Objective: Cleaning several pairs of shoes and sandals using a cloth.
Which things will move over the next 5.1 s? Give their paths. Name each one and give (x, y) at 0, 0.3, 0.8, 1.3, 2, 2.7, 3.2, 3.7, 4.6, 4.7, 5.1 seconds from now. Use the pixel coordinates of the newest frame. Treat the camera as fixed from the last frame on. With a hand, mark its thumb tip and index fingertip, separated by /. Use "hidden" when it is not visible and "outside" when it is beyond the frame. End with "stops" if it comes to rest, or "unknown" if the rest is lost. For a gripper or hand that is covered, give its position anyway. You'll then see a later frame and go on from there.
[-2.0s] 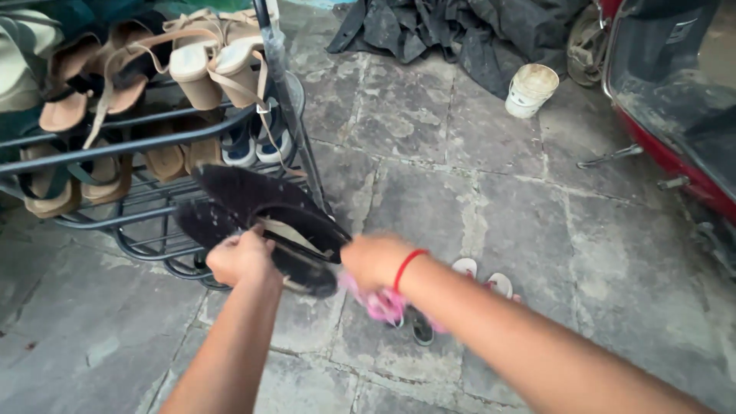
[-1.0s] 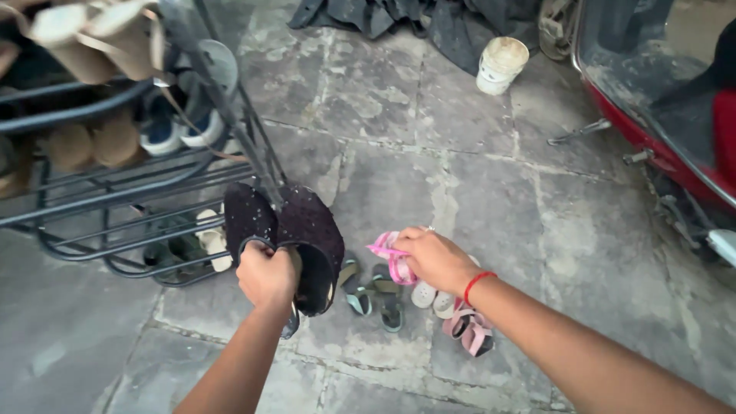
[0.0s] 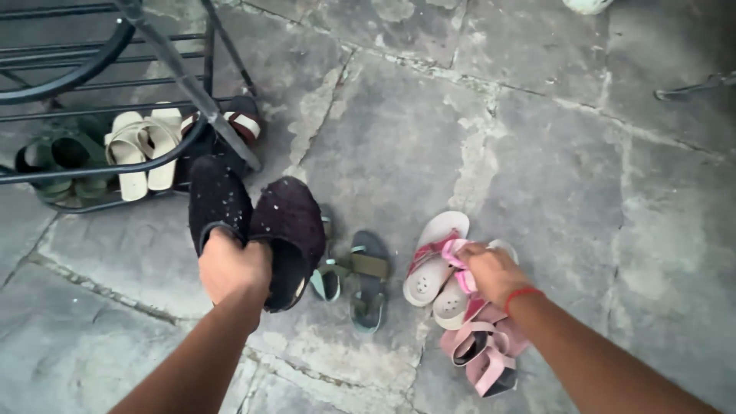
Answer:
black sequined flat shoe: (222, 224) (216, 205) (49, 182) outside outside outside (49, 109) (24, 108) (79, 78) stops
black sequined flat shoe: (286, 241) (290, 236) (226, 200) outside outside (91, 191) (156, 103) (169, 112) (186, 85) stops
pink striped cloth: (462, 262) (460, 255) (480, 268) stops
left hand: (253, 244)/(240, 245) (248, 233)/(238, 231) (105, 201)/(105, 202) outside outside outside (10, 86)/outside (40, 166)/outside (25, 136)/outside outside (22, 174)/(48, 145)
right hand: (479, 270)/(461, 255) (451, 270)/(434, 242) (206, 269)/(235, 211) outside outside (57, 203)/(63, 167) (117, 76)/(151, 59) (173, 143)/(198, 142) (169, 128)/(182, 98) (160, 134)/(173, 101) (141, 175)/(153, 113)

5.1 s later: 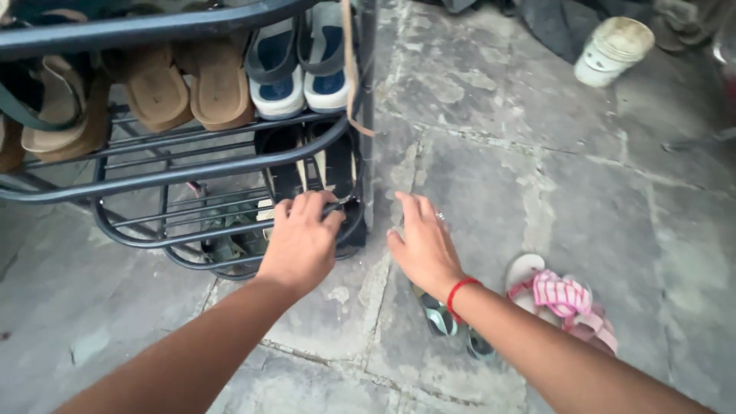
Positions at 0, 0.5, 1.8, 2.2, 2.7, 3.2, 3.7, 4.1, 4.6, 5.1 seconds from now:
pink striped cloth: (561, 294) (561, 294) (537, 282) (537, 287) (481, 290) (471, 280) (479, 300) (491, 279) (471, 251) outside
beige flip-flop with red strap: (568, 310) (568, 310) (568, 310) (568, 310) (568, 310) (568, 310) (563, 310) (593, 292) (560, 265) (665, 389)
left hand: (325, 238)/(338, 218) (450, 282)/(460, 262) (487, 310)/(485, 293) (514, 293)/(490, 286) (503, 290)/(491, 284) (489, 286)/(475, 273) (499, 304)/(485, 297) (516, 285)/(500, 275) (508, 241)/(489, 242) unknown
right hand: (392, 233)/(399, 192) (533, 288)/(548, 247) (550, 314)/(553, 279) (553, 303)/(557, 295) (501, 327)/(517, 288) (563, 316)/(583, 283) (563, 322)/(573, 296) (601, 305)/(618, 280) (587, 281)/(599, 242) outside/(734, 226)

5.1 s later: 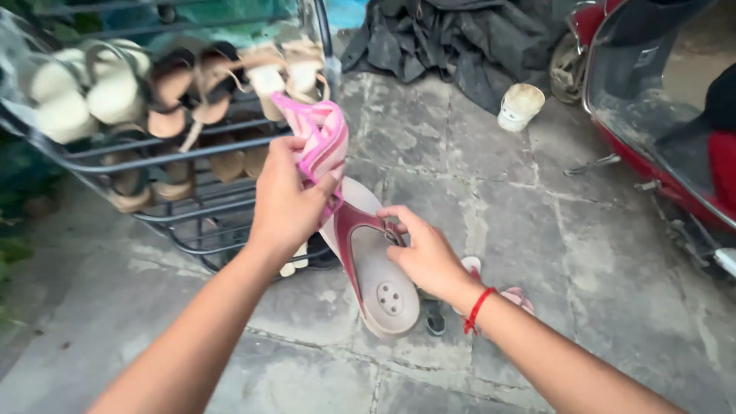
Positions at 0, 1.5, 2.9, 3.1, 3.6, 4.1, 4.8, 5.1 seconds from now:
pink striped cloth: (320, 144) (68, 34) outside outside outside outside (29, 161) (51, 223)
beige flip-flop with red strap: (368, 255) outside hidden hidden hidden hidden hidden hidden
left hand: (335, 171)/(299, 141) (105, 91)/(34, 45) (36, 155)/outside outside outside outside (29, 171)/(23, 142) outside/(55, 103)
right hand: (392, 252)/(384, 212) (161, 143)/(174, 125) (127, 181)/(101, 146) (66, 233)/(64, 153) (35, 150)/(49, 60) (78, 151)/(95, 73) outside (141, 11)/outside

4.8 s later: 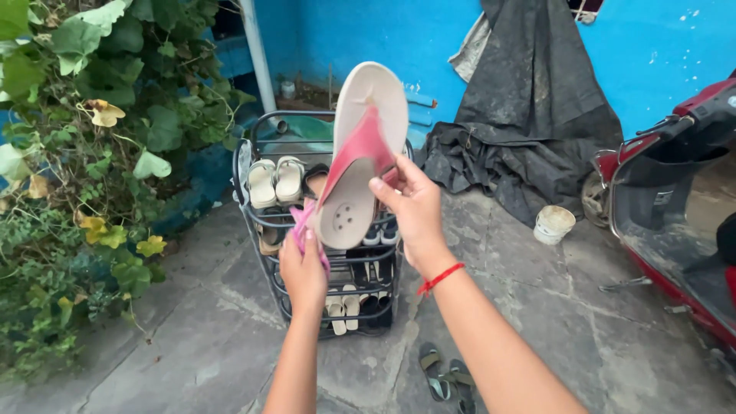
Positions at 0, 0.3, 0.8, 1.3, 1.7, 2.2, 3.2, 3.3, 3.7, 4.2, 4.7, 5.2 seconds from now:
pink striped cloth: (306, 228) (318, 255) (348, 192) (341, 146) (364, 189) (296, 145) (314, 235) (321, 229) (310, 185) (326, 189) (335, 206) (349, 238)
beige flip-flop with red strap: (362, 155) (352, 183) (386, 195) (368, 230) (387, 196) (352, 225) (387, 210) (381, 203) (361, 231) (375, 236) (374, 245) (392, 250)
left hand: (309, 232)/(302, 219) (303, 209)/(326, 206) (379, 227)/(358, 191) (347, 157)/(340, 125) (372, 213)/(365, 186) (306, 138)/(286, 128) (327, 233)/(308, 239) (328, 223)/(316, 226) (301, 168)/(310, 169) (331, 194)/(320, 189) (334, 221)/(332, 208) (354, 243)/(334, 180)
right hand: (371, 185)/(380, 150) (393, 186)/(387, 168) (384, 197)/(397, 186) (364, 229)/(365, 205) (397, 194)/(392, 176) (366, 251)/(366, 210) (375, 234)/(383, 226) (380, 229)/(382, 219) (384, 247)/(369, 240) (393, 241)/(387, 242) (392, 255)/(391, 250) (413, 254)/(398, 246)

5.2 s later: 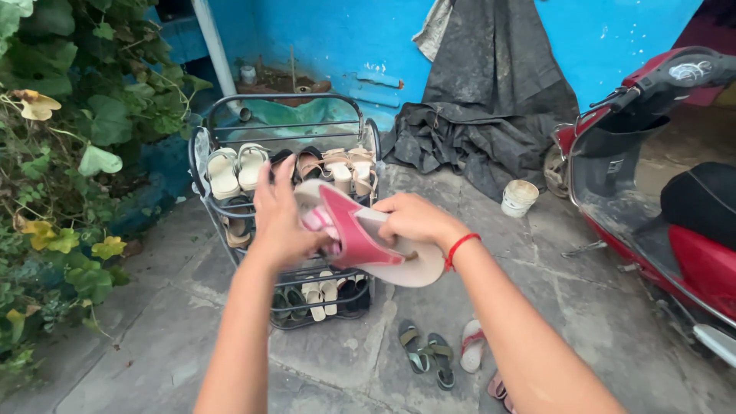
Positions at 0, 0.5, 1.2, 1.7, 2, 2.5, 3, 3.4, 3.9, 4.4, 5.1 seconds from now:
pink striped cloth: (321, 225) (316, 269) (316, 250) (338, 243) (287, 263) (290, 197) (341, 300) (331, 255) (349, 195) (389, 226) (370, 206)
beige flip-flop with red strap: (366, 233) (323, 206) (269, 227) (267, 230) (250, 245) (300, 245) (294, 227) (285, 237) (310, 246) (346, 252) (282, 241)
left hand: (327, 230)/(300, 165) (316, 231)/(294, 231) (229, 235)/(305, 221) (237, 231)/(290, 212) (210, 243)/(261, 220) (273, 235)/(289, 220) (293, 229)/(291, 218) (266, 225)/(278, 216) (270, 226)/(316, 219) (307, 228)/(351, 224) (218, 222)/(281, 195)
right hand: (387, 237)/(372, 230) (367, 191)/(391, 156) (296, 271)/(293, 223) (289, 233)/(272, 216) (299, 269)/(279, 253) (297, 203)/(288, 168) (298, 229)/(317, 241) (309, 227)/(297, 226) (350, 179)/(347, 163) (369, 221)/(354, 207) (374, 191)/(359, 179)

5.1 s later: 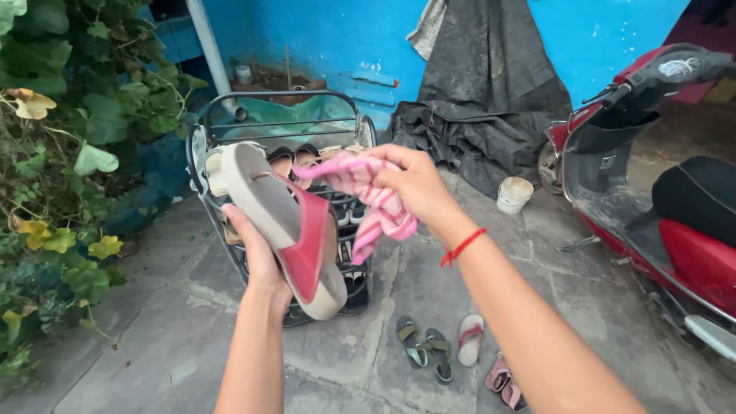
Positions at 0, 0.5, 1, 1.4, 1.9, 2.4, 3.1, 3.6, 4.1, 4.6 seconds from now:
pink striped cloth: (370, 195) (291, 233) (331, 181) (334, 184) (315, 204) (315, 227) (345, 219) (356, 237) (374, 238) (343, 183)
beige flip-flop with red strap: (285, 230) (303, 239) (323, 246) (329, 253) (336, 256) (324, 236) (317, 228) (305, 219) (340, 205) (343, 214)
left hand: (222, 211)/(283, 186) (277, 205)/(292, 202) (290, 200)/(307, 205) (298, 208)/(313, 216) (297, 206)/(307, 203) (303, 211)/(288, 186) (254, 221)/(266, 207) (263, 189)/(270, 186) (331, 200)/(333, 210) (330, 205)/(324, 210)
right hand: (375, 180)/(360, 169) (319, 225)/(298, 195) (348, 157)/(332, 138) (328, 182)/(341, 148) (320, 194)/(308, 179) (320, 212)/(300, 197) (325, 246)/(308, 226) (333, 279)/(345, 213) (350, 223)/(354, 210) (349, 181)/(339, 168)

